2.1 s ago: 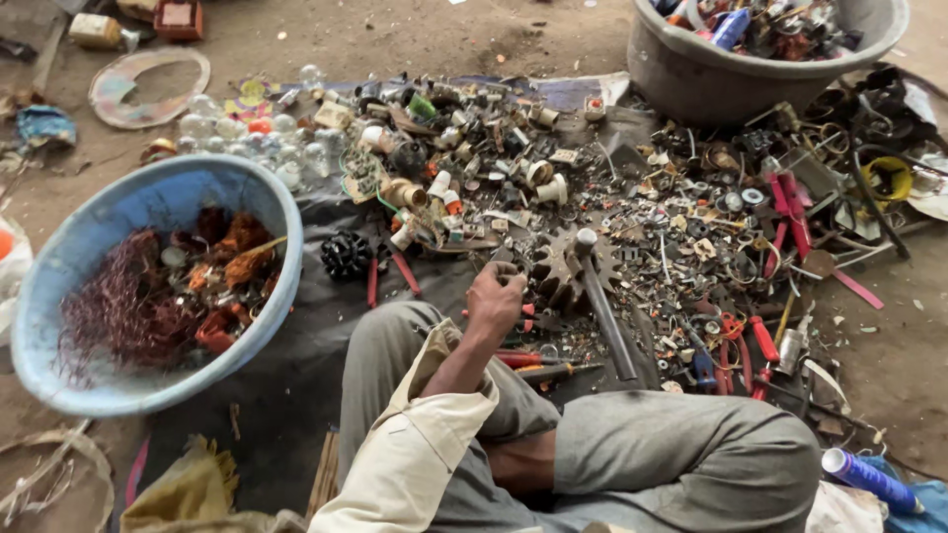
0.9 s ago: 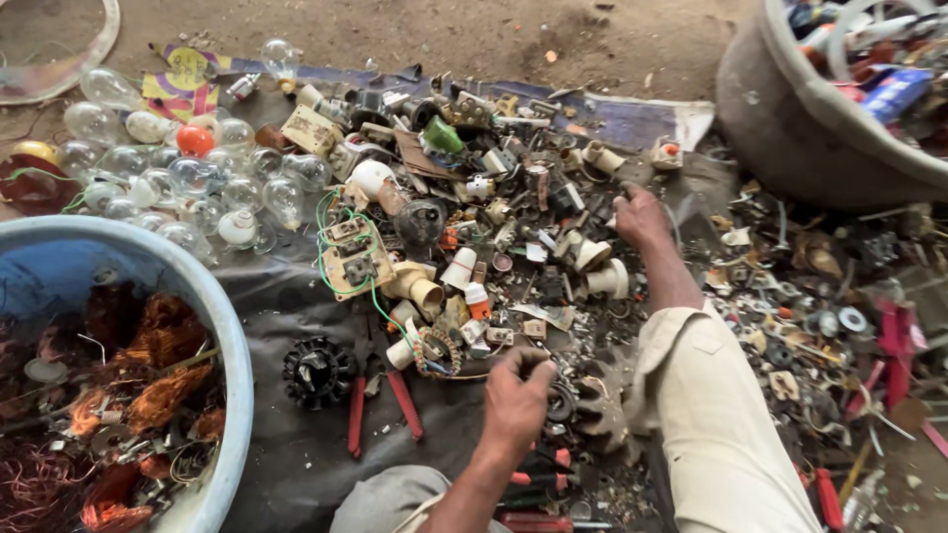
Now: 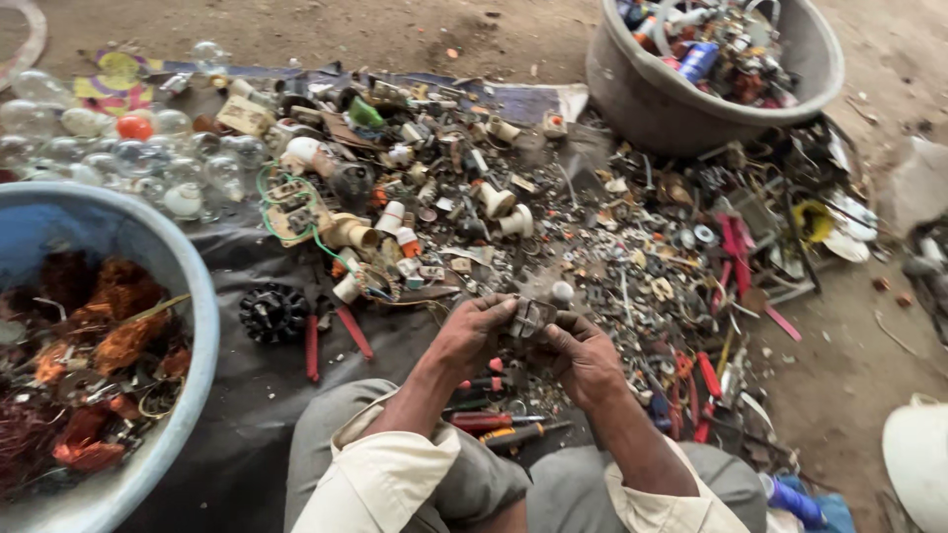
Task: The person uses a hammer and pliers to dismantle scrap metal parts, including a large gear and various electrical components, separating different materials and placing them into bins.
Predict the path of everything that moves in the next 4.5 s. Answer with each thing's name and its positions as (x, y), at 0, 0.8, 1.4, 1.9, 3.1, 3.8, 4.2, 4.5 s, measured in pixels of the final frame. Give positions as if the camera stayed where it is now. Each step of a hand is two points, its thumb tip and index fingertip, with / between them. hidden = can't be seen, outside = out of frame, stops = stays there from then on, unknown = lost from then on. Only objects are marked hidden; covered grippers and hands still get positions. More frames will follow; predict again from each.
small dark metal component: (529, 318) (528, 316) (536, 323) (530, 307) (628, 268) (623, 275) (637, 268) hidden
left hand: (512, 301)/(524, 300) (506, 298)/(511, 301) (491, 292)/(508, 309) (499, 311)/(493, 302) (509, 313)/(502, 303) stops
right hand: (550, 329)/(543, 318) (535, 327)/(537, 326) (557, 311)/(547, 322) (552, 318)/(548, 309) (621, 265)/(629, 255) (621, 271)/(625, 263) (631, 262)/(633, 255) (626, 258)/(630, 252)

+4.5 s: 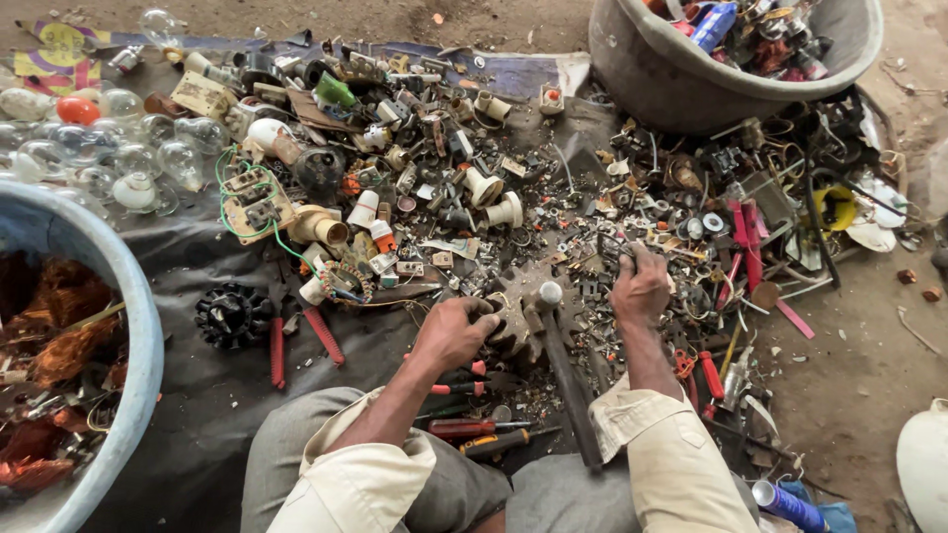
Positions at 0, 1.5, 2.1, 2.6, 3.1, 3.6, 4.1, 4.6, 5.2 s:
brown rectangular switchboard panel: (315, 114) (315, 114) (316, 105) (400, 149) (465, 224) (517, 242) (429, 249) (254, 250) (216, 252)
round black fitting with cream face: (318, 172) (318, 172) (318, 172) (318, 172) (318, 172) (318, 172) (318, 172) (318, 172) (380, 194)
left hand: (496, 319)/(488, 310) (459, 286)/(452, 295) (448, 286)/(445, 282) (441, 279)/(441, 278) (438, 255)/(437, 246) (421, 266)/(412, 243) (405, 249)/(404, 251) (264, 271)/(248, 266) (257, 272)/(173, 283)
right hand: (627, 255)/(632, 248) (440, 205)/(446, 191) (353, 120)/(369, 135) (436, 174)/(436, 171) (521, 237)/(516, 230) (544, 236)/(553, 214) (516, 269)/(523, 244) (416, 260)/(419, 237) (382, 220)/(387, 166)

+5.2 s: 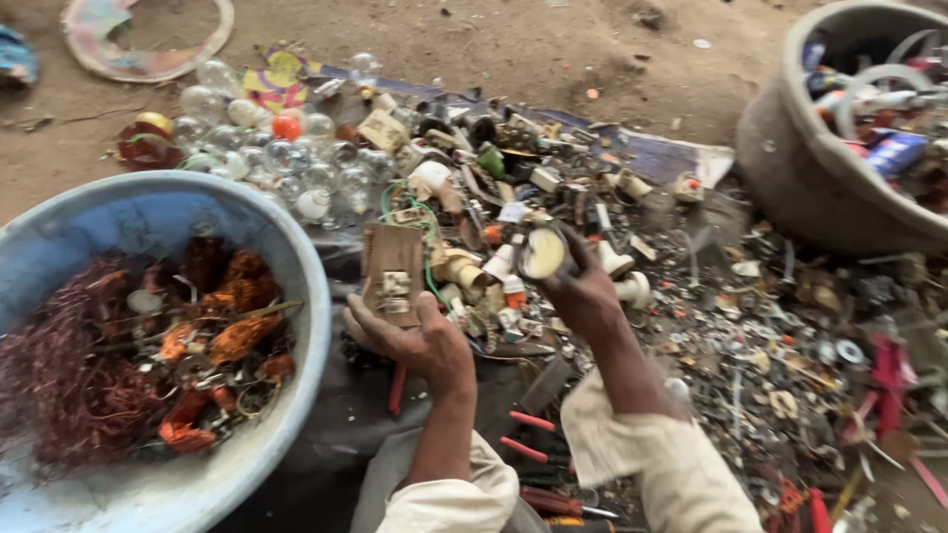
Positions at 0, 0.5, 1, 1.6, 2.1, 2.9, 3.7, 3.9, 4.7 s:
metal hammer: (677, 394) (677, 416) (677, 432) (699, 423) (700, 420) (676, 418) (690, 433) (694, 451) (714, 452)
round black fitting with cream face: (545, 253) (654, 401) (619, 365) (638, 377) (638, 383) (628, 372) (630, 368) (633, 373) (626, 419)
left hand: (421, 301)/(353, 296) (618, 383)/(619, 383) (602, 368)/(596, 371) (621, 400)/(634, 391) (614, 398)/(629, 387) (617, 398)/(628, 383) (652, 380)/(637, 348) (639, 367)/(648, 358) (620, 404)/(620, 422)
right hand: (539, 276)/(544, 224) (673, 443)/(674, 372) (661, 448)/(664, 438) (688, 454)/(685, 457) (683, 446)/(680, 448) (665, 445)/(668, 443) (661, 435)/(675, 435) (670, 433)/(703, 415) (657, 414)/(644, 404)

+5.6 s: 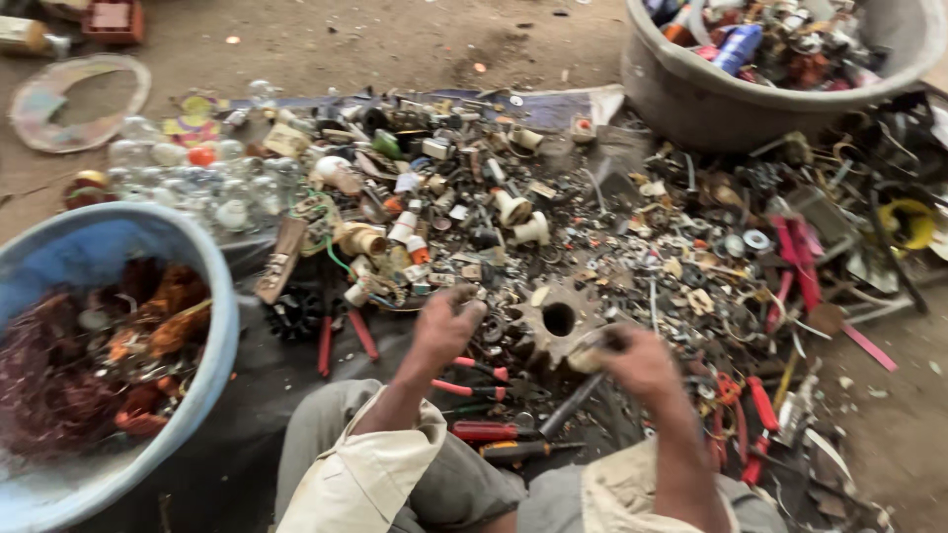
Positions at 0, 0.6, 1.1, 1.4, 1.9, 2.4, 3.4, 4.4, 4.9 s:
metal hammer: (584, 392) (584, 392) (584, 392) (584, 392) (584, 392) (599, 359) (609, 320) (579, 320) (560, 327)
black bulb socket with metal collar: hidden hidden hidden (318, 105) (436, 235) (529, 311) (522, 303) (521, 311) (524, 311)
left hand: (481, 304)/(475, 290) (324, 215)/(339, 231) (317, 107)/(317, 89) (308, 109)/(315, 98) (438, 246)/(430, 226) (530, 328)/(522, 295) (522, 317)/(511, 272) stops
right hand: (598, 343)/(607, 323) (508, 376)/(512, 355) (514, 422)/(505, 385) (519, 436)/(509, 410) (520, 381)/(528, 362) (574, 382)/(610, 357) (591, 365)/(621, 324) (578, 370)/(602, 329) (574, 379)/(596, 340)

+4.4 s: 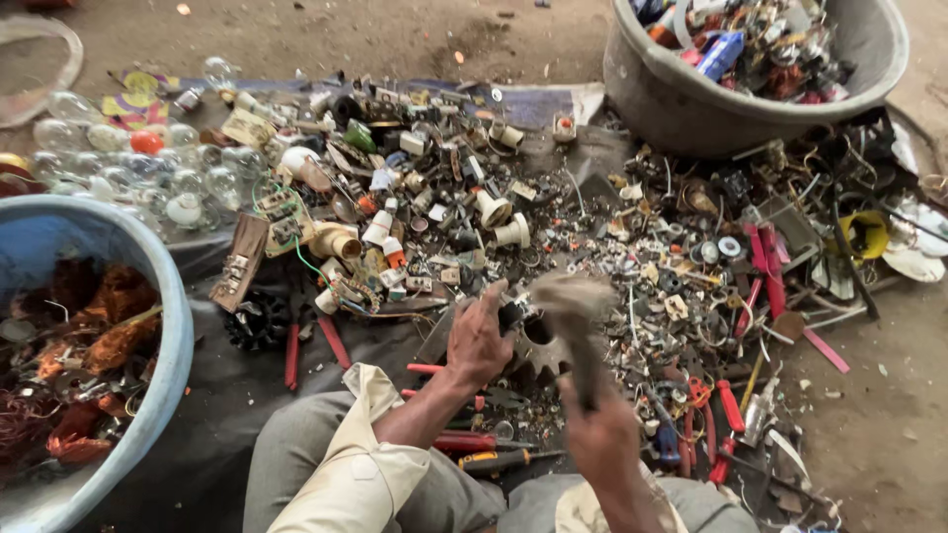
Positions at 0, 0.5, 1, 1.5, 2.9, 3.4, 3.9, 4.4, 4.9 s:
metal hammer: (578, 335) (553, 337) (574, 343) (578, 341) (565, 331) (559, 361) (569, 354) stops
black bulb socket with metal collar: (508, 315) (512, 316) (497, 299) (475, 306) (510, 306) (482, 305) (521, 357) (514, 372) (513, 408)
left hand: (510, 324)/(502, 281) (505, 327)/(503, 280) (507, 322)/(502, 291) (466, 283)/(487, 277) (514, 337)/(506, 266) (482, 280)/(483, 282) (505, 338)/(512, 344) (511, 374)/(512, 370) (511, 392)/(514, 401)
right hand: (572, 382)/(595, 339) (564, 387)/(585, 347) (571, 373)/(582, 340) (575, 369)/(582, 340) (561, 381)/(580, 341) (542, 382)/(562, 356) (554, 350)/(544, 341) (549, 360)/(551, 357) (540, 427)/(517, 393)

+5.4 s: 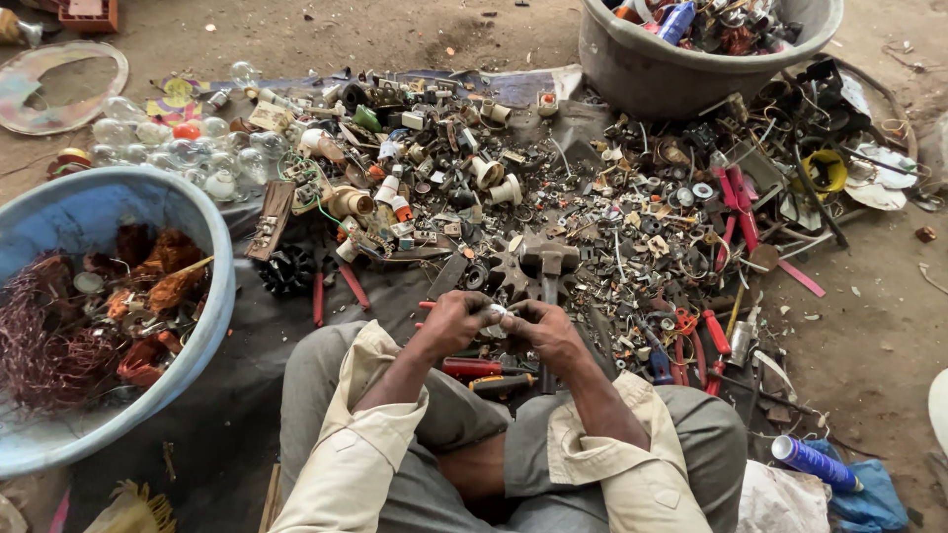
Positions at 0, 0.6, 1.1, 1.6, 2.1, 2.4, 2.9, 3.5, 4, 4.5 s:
black bulb socket with metal collar: (499, 317) (505, 294) (500, 292) (495, 293) (490, 288) (480, 281) (432, 253) (436, 250) (451, 257) (517, 315)
left hand: (497, 314)/(494, 311) (490, 296)/(497, 280) (485, 292)/(489, 272) (484, 293)/(491, 279) (485, 278)/(492, 280) (471, 267)/(483, 278) (424, 234)/(440, 240) (419, 238)/(441, 236) (447, 243)/(463, 261) (509, 310)/(517, 303)
right hand: (505, 318)/(503, 316) (505, 308)/(513, 295) (496, 310)/(505, 289) (506, 300)/(510, 284) (509, 295)/(510, 289) (501, 294)/(491, 300) (511, 300)/(500, 299) (602, 278)/(598, 268) (624, 289)/(619, 279) (549, 316)/(545, 308)

